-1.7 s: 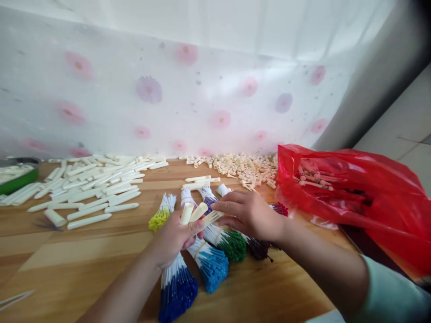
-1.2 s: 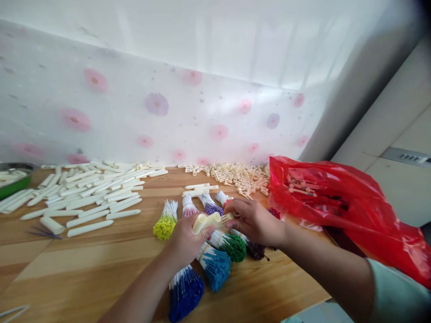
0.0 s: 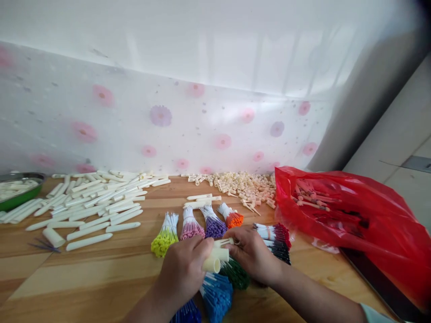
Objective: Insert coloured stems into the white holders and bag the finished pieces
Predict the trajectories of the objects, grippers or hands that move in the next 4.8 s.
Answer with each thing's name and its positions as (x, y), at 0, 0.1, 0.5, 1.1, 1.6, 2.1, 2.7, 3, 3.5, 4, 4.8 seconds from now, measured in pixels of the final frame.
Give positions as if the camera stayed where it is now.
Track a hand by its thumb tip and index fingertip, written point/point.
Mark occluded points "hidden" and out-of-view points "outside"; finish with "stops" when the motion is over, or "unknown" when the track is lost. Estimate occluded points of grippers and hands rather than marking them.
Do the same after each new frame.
white pen holder with slotted top: (221, 243) (218, 239) (199, 194) stops
white tube holder: (220, 255) (216, 251) (174, 213) (199, 229) (207, 235) (207, 233) (221, 249) (219, 250) (218, 252) (219, 252) (214, 246)
white tube holder: (211, 265) (208, 259) (164, 220) (185, 233) (195, 240) (195, 240) (209, 251) (209, 253) (210, 255) (209, 249) (204, 243)
white slotted cap: hidden hidden hidden (222, 208) (219, 224) (221, 221) (234, 245) (231, 248) (230, 250) (231, 248) (227, 243)
white slotted cap: hidden hidden hidden (233, 218) (223, 239) (214, 243) (236, 226) (229, 232) (227, 230) (229, 228) (228, 225)
left hand: (206, 252)/(216, 245) (201, 245)/(210, 239) (177, 212)/(178, 216) (200, 228)/(197, 230) (213, 236)/(211, 236) (208, 235)/(209, 230) (217, 251)/(210, 264) (218, 253)/(214, 260) (217, 255)/(214, 257) (217, 253)/(211, 261) (214, 249)/(207, 258)
right hand: (225, 247)/(223, 247) (219, 240)/(218, 241) (208, 185)/(208, 183) (224, 195)/(219, 198) (223, 216)/(222, 218) (216, 221)/(214, 224) (234, 206)/(221, 211) (226, 211)/(214, 223) (229, 210)/(217, 222) (229, 209)/(218, 221) (230, 206)/(222, 211)

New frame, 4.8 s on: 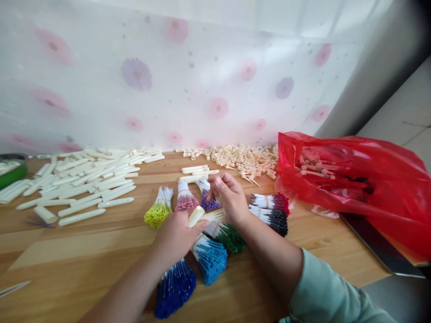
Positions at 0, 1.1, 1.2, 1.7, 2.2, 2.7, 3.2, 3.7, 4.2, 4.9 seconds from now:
white tube holder: (209, 217) (215, 216) (214, 215) (196, 161) stops
white tube holder: (195, 216) (204, 228) (205, 230) (162, 198) (182, 200) (196, 212) (215, 231) (215, 228) (215, 229) (221, 241)
white slotted cap: (218, 197) hidden hidden hidden (198, 174) (211, 199) (224, 226) (223, 225) (222, 227) (231, 237)
left hand: (206, 221)/(198, 230) (197, 224)/(200, 223) (193, 225)/(199, 220) (172, 193)/(170, 196) (185, 201)/(189, 197) (201, 213)/(203, 215) (215, 236)/(211, 240) (213, 233)/(208, 238) (213, 237)/(210, 239) (224, 246)/(219, 252)
right hand: (220, 177)/(212, 183) (218, 220)/(220, 219) (217, 218)/(220, 218) (201, 156)/(203, 155) (192, 162)/(185, 155) (202, 200)/(191, 193) (219, 196)/(208, 166) (218, 191)/(209, 168) (214, 194)/(207, 170) (222, 205)/(204, 183)

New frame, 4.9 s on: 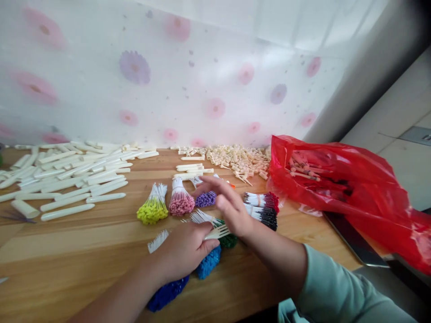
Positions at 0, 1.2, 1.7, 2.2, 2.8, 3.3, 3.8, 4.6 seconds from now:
white tube holder: (215, 234) (205, 222) (208, 216) (209, 222) (204, 224) (191, 185) hidden hidden
white slotted cap: (224, 231) (213, 217) (218, 210) (219, 219) hidden hidden hidden hidden
left hand: (218, 239)/(212, 245) (212, 226)/(213, 230) (207, 223)/(201, 227) (209, 230)/(206, 234) (209, 232)/(210, 235) (184, 203)/(179, 182) (187, 207)/(189, 193) (186, 209)/(188, 205)
right hand: (219, 197)/(203, 177) (207, 213)/(200, 202) (213, 220)/(209, 211) (216, 225)/(213, 218) (208, 206)/(216, 220) (197, 164)/(203, 176) (191, 156)/(192, 152) (144, 159)/(145, 155)

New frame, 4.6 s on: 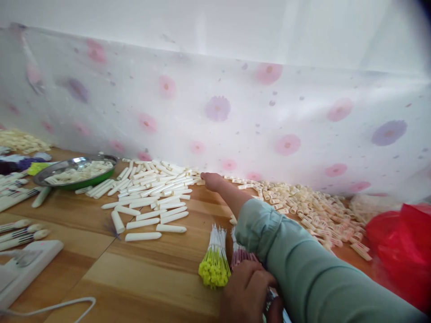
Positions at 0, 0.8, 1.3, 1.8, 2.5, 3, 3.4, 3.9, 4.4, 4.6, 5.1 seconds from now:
white tube holder: hidden hidden hidden hidden hidden hidden (240, 239) (276, 275) (288, 294) (286, 292) (296, 305)
white tube holder: hidden hidden hidden hidden hidden hidden (230, 240) (264, 274) (270, 287) (271, 283) (270, 287)
white tube holder: hidden hidden hidden (155, 218) (133, 226) (124, 231) (221, 245) (252, 278) (256, 292) (258, 290) (255, 293)
white slotted cap: hidden hidden hidden hidden (187, 210) (164, 219) (249, 252) (315, 262) (338, 312) (337, 316) (324, 303)
white slotted cap: hidden hidden hidden hidden hidden hidden hidden (338, 275) (333, 271) (333, 274) outside
left hand: (271, 296)/(275, 290) (247, 267)/(251, 264) (241, 267)/(248, 271) (169, 216)/(168, 213) (150, 218)/(148, 212) (137, 215)/(133, 214) (251, 257)/(243, 237) (284, 293)/(274, 270) (292, 312)/(283, 283) (291, 308)/(281, 283) (290, 314)/(280, 296)
right hand: (204, 184)/(204, 180) (212, 204)/(212, 197) (191, 217)/(192, 211) (192, 216)/(190, 210) (187, 221)/(187, 213) (168, 220)/(171, 212) (236, 265)/(238, 263) (345, 251)/(328, 244) (338, 279)/(308, 258) (335, 278)/(321, 271) (329, 316)/(316, 306)

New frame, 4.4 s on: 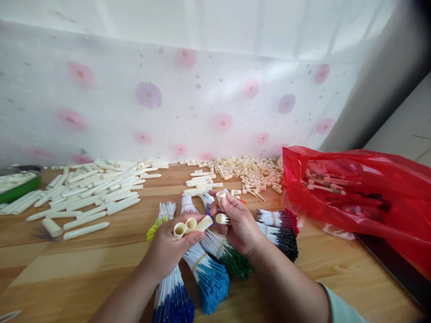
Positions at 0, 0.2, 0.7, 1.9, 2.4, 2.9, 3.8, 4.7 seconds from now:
white tube holder: (204, 224) (203, 224) (201, 225) (211, 252) (209, 244) (207, 236) (220, 252) (220, 248)
white tube holder: (191, 224) (192, 222) (189, 224) (205, 241) (209, 244) (194, 228) (205, 242) (206, 237)
white tube holder: (179, 231) (182, 230) (176, 231) (194, 239) (198, 243) (182, 228) (194, 245) (196, 238)
white slotted cap: (222, 218) (222, 221) (212, 215) (221, 249) (220, 239) (219, 228) (239, 243) (234, 241)
white slotted cap: (222, 196) (223, 199) (223, 230) (215, 228) (215, 227) (233, 213) (250, 212) (236, 224)
left hand: (202, 233)/(203, 220) (203, 231)/(203, 221) (199, 233)/(199, 228) (212, 256)/(201, 260) (213, 255)/(200, 260) (208, 240)/(203, 241) (217, 261)/(220, 246) (218, 255)/(218, 240)
right hand: (220, 199)/(211, 195) (220, 199)/(219, 201) (210, 219)/(211, 220) (212, 203)/(209, 216) (213, 203)/(210, 215) (225, 200)/(220, 199) (250, 189)/(235, 202) (231, 201)/(227, 214)

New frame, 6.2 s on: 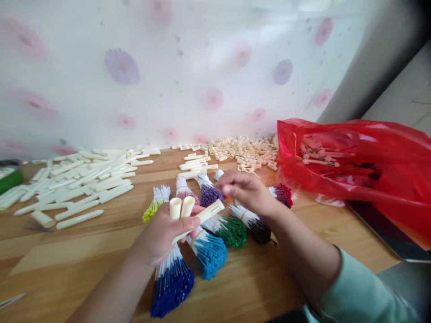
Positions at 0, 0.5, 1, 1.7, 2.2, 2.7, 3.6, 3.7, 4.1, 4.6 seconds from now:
white tube holder: (205, 215) (203, 216) (191, 200) (193, 156) stops
white tube holder: (187, 207) (192, 220) (173, 209) (174, 191) (197, 206) (215, 224) (216, 225) (215, 223) (208, 214) (211, 211)
white tube holder: (175, 208) (184, 225) (165, 213) (163, 198) (191, 212) (205, 228) (207, 228) (202, 225) (187, 214) (189, 214)
white slotted cap: (217, 207) (211, 216) (193, 193) hidden hidden hidden hidden hidden hidden hidden
white slotted cap: hidden hidden hidden hidden hidden (227, 219) (224, 212) (223, 211) (222, 207) (223, 208)
left hand: (203, 220)/(204, 214) (205, 223)/(200, 230) (184, 206)/(188, 205) (178, 195)/(179, 189) (199, 210)/(200, 208) (214, 230)/(215, 227) (210, 230)/(206, 232) (209, 226)/(204, 229) (203, 215)/(207, 210) (201, 213)/(205, 211)
right hand: (217, 194)/(214, 191) (207, 204)/(213, 213) (190, 189)/(192, 193) (204, 149)/(203, 157) (198, 195)/(191, 196) (214, 184)/(200, 163) (208, 192)/(197, 182) (207, 189)/(197, 185) (220, 209)/(211, 197) (219, 217)/(214, 207)

